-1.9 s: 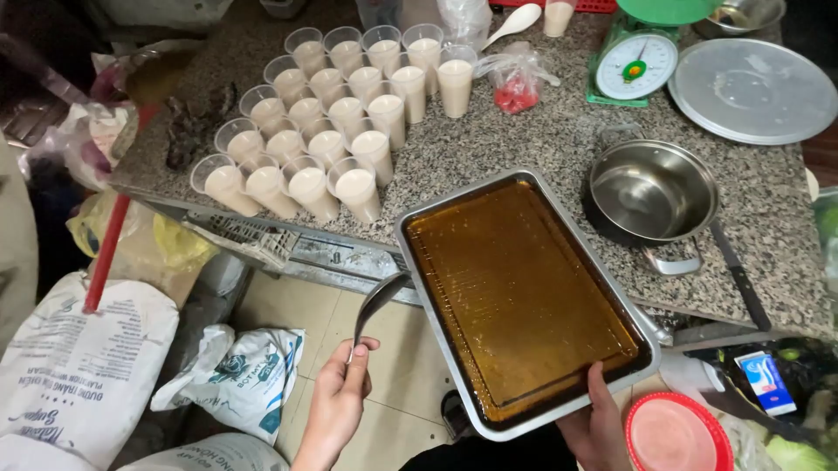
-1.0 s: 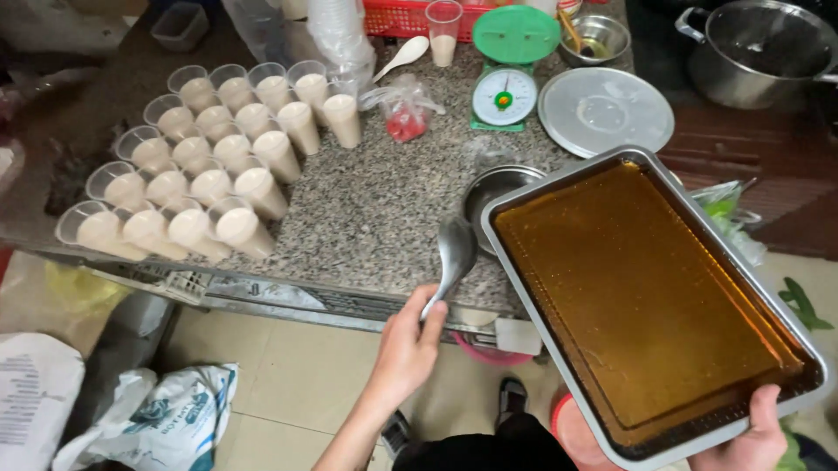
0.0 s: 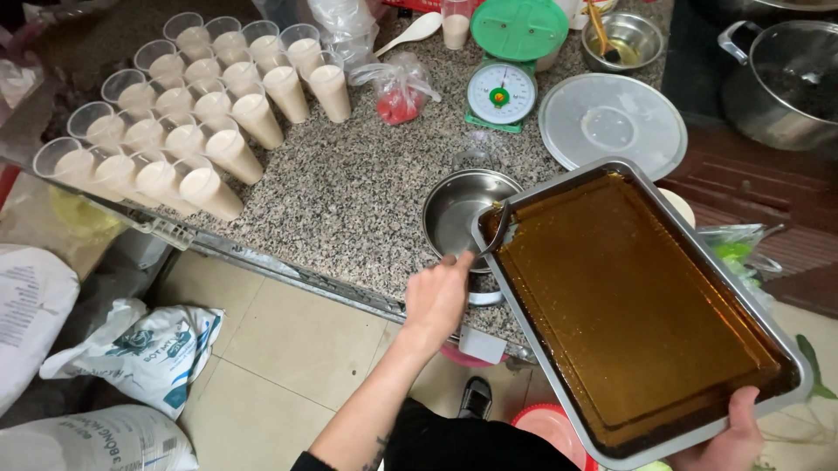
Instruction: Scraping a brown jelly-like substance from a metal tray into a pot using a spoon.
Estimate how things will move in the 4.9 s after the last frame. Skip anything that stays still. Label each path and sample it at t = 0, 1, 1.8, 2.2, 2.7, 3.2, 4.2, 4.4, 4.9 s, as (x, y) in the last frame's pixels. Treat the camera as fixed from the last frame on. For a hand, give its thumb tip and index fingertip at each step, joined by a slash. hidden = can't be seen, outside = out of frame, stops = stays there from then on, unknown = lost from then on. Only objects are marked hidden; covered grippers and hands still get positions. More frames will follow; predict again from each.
large metal spoon: (495, 241) (512, 249) (531, 234) (509, 234) (470, 229) (548, 262) (508, 236) (563, 240) (501, 237)
left hand: (446, 278)/(466, 258) (469, 293)/(491, 275) (508, 254)/(512, 262) (477, 266)/(490, 259) (433, 260)/(445, 254) (490, 302)/(511, 296) (484, 261)/(492, 264) (536, 261)/(541, 265) (476, 260)/(481, 268)
right hand: (752, 386)/(721, 366) (749, 378)/(717, 358) (751, 373)/(715, 353) (749, 379)/(717, 353) (751, 371)/(716, 348) (744, 371)/(713, 355) (748, 372)/(720, 352) (744, 375)/(713, 359) (750, 377)/(719, 355)

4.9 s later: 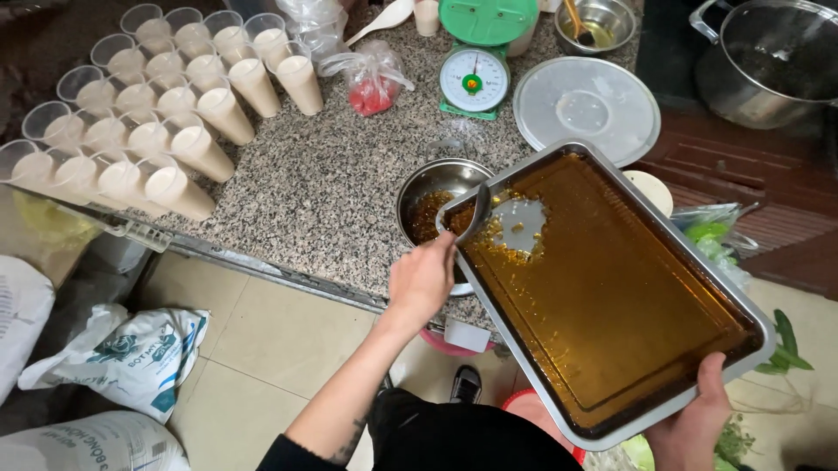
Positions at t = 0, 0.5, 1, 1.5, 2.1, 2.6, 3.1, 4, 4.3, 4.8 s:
large metal spoon: (473, 224) (445, 218) (469, 229) (444, 216) (478, 230) (450, 219) (532, 242) (484, 230) (534, 258) (462, 227)
left hand: (448, 248)/(454, 256) (415, 245)/(419, 250) (438, 265)/(444, 259) (406, 252)/(418, 243) (441, 264)/(447, 260) (405, 256)/(421, 245) (502, 267)/(509, 267) (438, 263)/(466, 259) (494, 287)/(501, 292) (418, 265)/(438, 248)

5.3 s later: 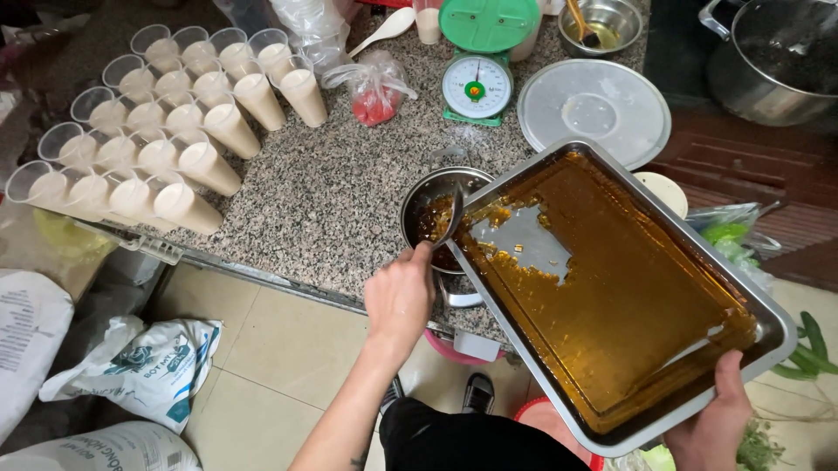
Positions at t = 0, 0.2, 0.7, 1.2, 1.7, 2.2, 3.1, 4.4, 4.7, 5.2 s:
large metal spoon: (450, 226) (494, 239) (457, 237) (490, 217) (470, 231) (445, 227) (474, 244) (463, 238) (446, 234) (532, 236)
left hand: (415, 258)/(428, 253) (464, 261)/(473, 268) (415, 275)/(431, 261) (469, 242)/(479, 248) (444, 257)/(453, 255) (412, 258)/(422, 255) (441, 272)/(451, 268) (423, 270)/(442, 265) (410, 270)/(420, 265) (502, 261)/(513, 267)

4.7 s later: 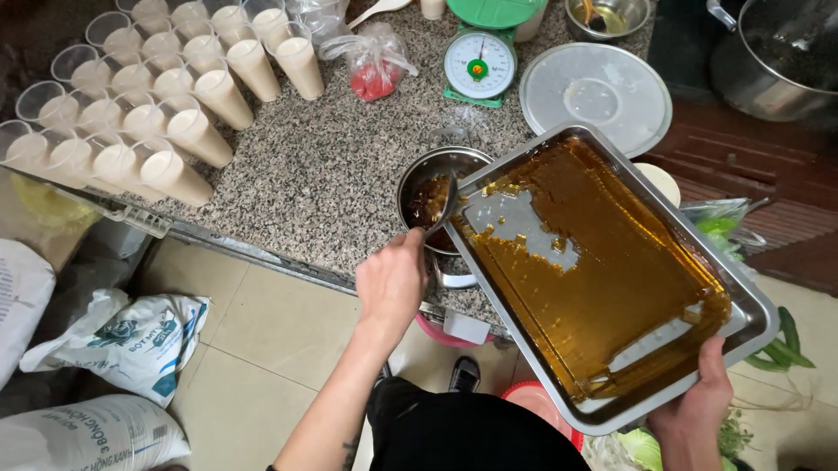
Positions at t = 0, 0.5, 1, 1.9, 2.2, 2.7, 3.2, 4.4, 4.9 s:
large metal spoon: (445, 213) (532, 218) (460, 220) (514, 192) (489, 213) (463, 218) (444, 208) hidden hidden
left hand: (407, 248)/(418, 244) (501, 243)/(511, 250) (432, 245)/(440, 249) (492, 217)/(500, 220) (463, 238)/(471, 245) (427, 244)/(435, 241) (412, 234)/(421, 240) unknown

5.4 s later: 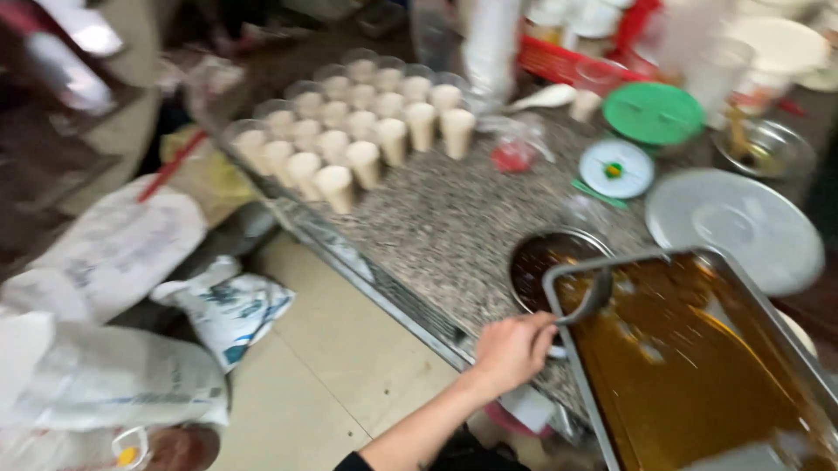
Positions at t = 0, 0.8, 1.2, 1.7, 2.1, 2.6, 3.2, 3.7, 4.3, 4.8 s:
rectangular metal tray of brown jelly: (700, 386) (700, 419) (696, 420) (693, 412) (702, 413) (697, 411) (705, 409) (709, 411) (709, 414) (701, 410)
large metal spoon: (584, 305) (561, 288) (556, 278) (573, 294) (557, 282) (594, 298) (562, 290) (558, 277) (567, 294) (559, 278)
left hand: (551, 327)/(558, 324) (497, 308)/(521, 307) (522, 292)/(528, 295) (521, 315)/(539, 312) (496, 303)/(519, 304) (558, 310)/(563, 322) (519, 304)/(528, 310) (529, 295)/(534, 296) (531, 309)/(533, 319) (526, 296)/(532, 299)
right hand: (827, 461)/(787, 453) outside outside outside outside outside outside outside outside outside

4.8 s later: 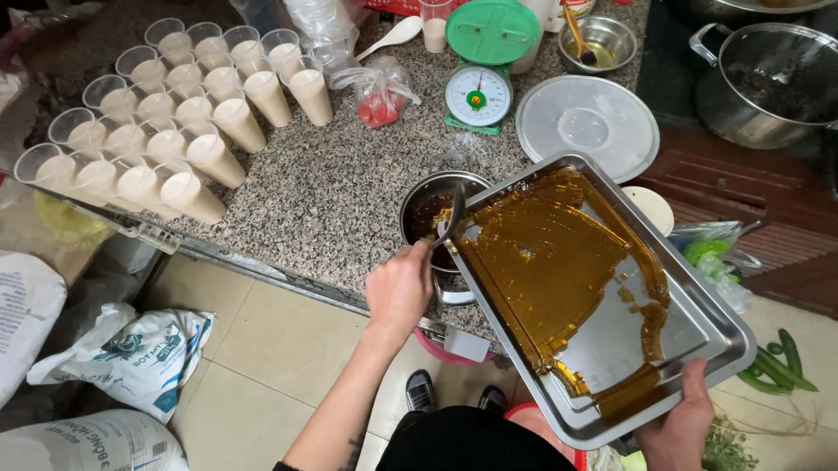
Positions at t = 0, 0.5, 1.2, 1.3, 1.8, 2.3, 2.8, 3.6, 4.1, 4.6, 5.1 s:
large metal spoon: (450, 224) (472, 229) (468, 224) (481, 225) (463, 231) (452, 222) (469, 234) (476, 226) (461, 235) (467, 224) (469, 235)
left hand: (424, 252)/(432, 252) (434, 257)/(450, 254) (442, 249)/(453, 248) (453, 251)/(461, 251) (424, 257)/(435, 261) (425, 248)/(434, 245) (430, 261)/(443, 263) (446, 251)/(453, 250) (419, 264)/(433, 261) (439, 247)/(446, 243) (422, 268)/(440, 263)
right hand: (700, 358)/(680, 349) (699, 357)/(679, 369) (702, 356)/(677, 345) (702, 357)/(677, 344) (701, 361)/(679, 353) (702, 359)/(679, 349) (703, 361)/(676, 356) (704, 361)/(686, 347) stops

